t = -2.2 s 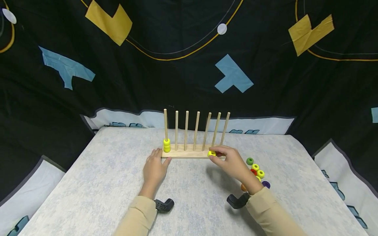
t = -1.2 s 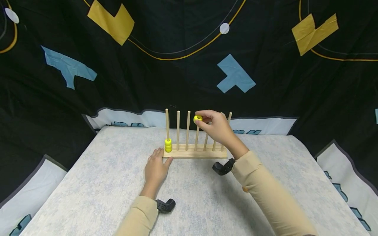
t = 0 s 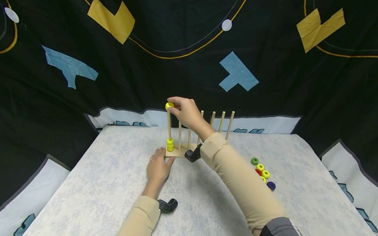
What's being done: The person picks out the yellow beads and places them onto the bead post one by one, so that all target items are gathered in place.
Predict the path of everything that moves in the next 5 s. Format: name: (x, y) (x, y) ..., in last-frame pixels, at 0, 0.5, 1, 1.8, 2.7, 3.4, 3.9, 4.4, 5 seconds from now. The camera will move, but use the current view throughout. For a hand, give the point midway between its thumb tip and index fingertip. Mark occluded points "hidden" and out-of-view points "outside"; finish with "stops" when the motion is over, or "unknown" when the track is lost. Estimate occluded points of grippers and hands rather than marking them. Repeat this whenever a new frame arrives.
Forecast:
yellow bead: (169, 106) (168, 111) (170, 138) stops
yellow bead: (266, 174) (266, 174) (266, 174) (266, 174) (266, 174) (266, 174) (265, 172) (267, 170) (250, 161)
right hand: (163, 105) (162, 109) (164, 110) (178, 140) (227, 168) (261, 163) (258, 170) (258, 168) (243, 159)

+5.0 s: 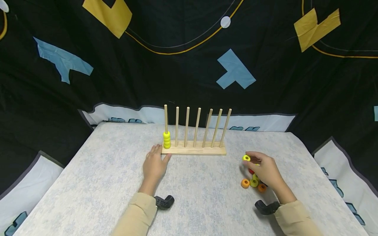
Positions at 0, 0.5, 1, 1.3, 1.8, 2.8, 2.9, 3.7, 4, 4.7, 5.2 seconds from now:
yellow bead: (246, 159) (217, 156) (202, 145) (198, 129) (192, 110) (165, 102) (165, 103) (167, 131) stops
right hand: (239, 157) (210, 154) (195, 145) (192, 130) (186, 111) (161, 102) (160, 102) (163, 106) (169, 116) (182, 148) (207, 156)

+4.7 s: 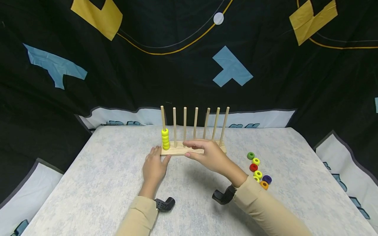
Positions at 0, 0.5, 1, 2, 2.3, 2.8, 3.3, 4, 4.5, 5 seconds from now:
yellow bead: (256, 161) (256, 161) (256, 161) (256, 161) (255, 161) (252, 154) (230, 151) (203, 149) (197, 124) (186, 108)
right hand: (180, 149) (206, 156) (241, 150) (249, 160) (249, 160) (246, 153) (225, 150) (198, 149) (192, 124) (181, 107)

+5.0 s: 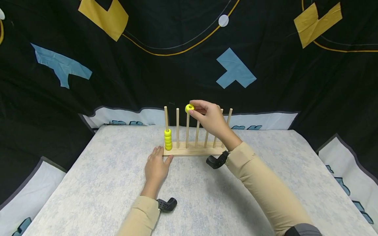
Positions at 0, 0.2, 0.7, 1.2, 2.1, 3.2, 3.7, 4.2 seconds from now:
yellow bead: (190, 109) (183, 105) (166, 104) (165, 106) (167, 128) stops
right hand: (184, 108) (177, 104) (162, 103) (160, 106) (166, 117) (186, 157) (214, 160) (248, 164)

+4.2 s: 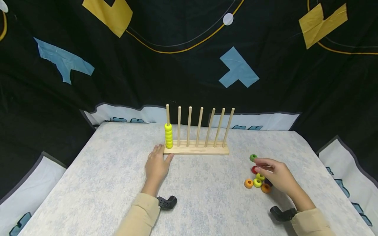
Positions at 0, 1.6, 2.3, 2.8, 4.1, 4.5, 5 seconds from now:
yellow bead: (260, 177) (261, 177) (249, 160) (228, 148) (200, 103) (184, 101) (167, 103)
right hand: (248, 164) (253, 175) (242, 160) (221, 148) (196, 102) (180, 99) (163, 102)

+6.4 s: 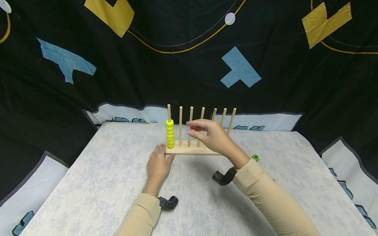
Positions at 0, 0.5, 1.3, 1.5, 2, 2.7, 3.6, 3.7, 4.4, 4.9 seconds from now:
yellow bead: (258, 185) (258, 185) (258, 185) (258, 185) (258, 184) (256, 174) (227, 156) (222, 154) (211, 135) (207, 111)
right hand: (184, 130) (209, 136) (255, 160) (253, 173) (250, 183) (248, 173) (220, 155) (215, 153) (205, 136) (202, 111)

